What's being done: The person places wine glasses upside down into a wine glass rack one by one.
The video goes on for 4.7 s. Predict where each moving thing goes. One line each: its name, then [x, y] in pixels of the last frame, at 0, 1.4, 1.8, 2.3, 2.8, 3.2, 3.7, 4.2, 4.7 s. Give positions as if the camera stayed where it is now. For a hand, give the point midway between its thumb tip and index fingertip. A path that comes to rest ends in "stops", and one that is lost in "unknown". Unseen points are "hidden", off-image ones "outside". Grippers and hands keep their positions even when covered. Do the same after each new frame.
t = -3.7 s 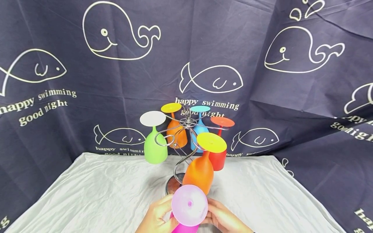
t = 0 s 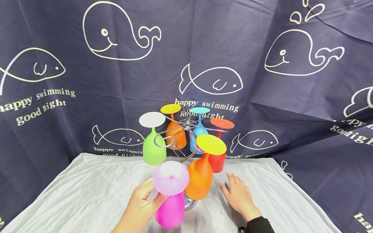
magenta plastic wine glass: [171, 195] [172, 165] [170, 162] [164, 160] [161, 160] [163, 162] [165, 164] [166, 164] hidden
left hand: [168, 188] [173, 153] [170, 148] [162, 147] [158, 150] [161, 152] [164, 157] [163, 158] unknown

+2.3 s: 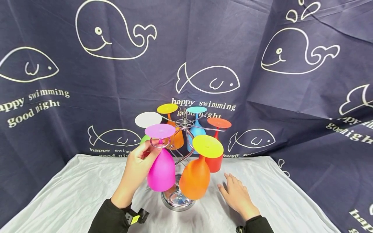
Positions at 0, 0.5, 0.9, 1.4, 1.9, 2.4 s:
left hand: [159, 147] [155, 150] [158, 153] [160, 158] [160, 159] unknown

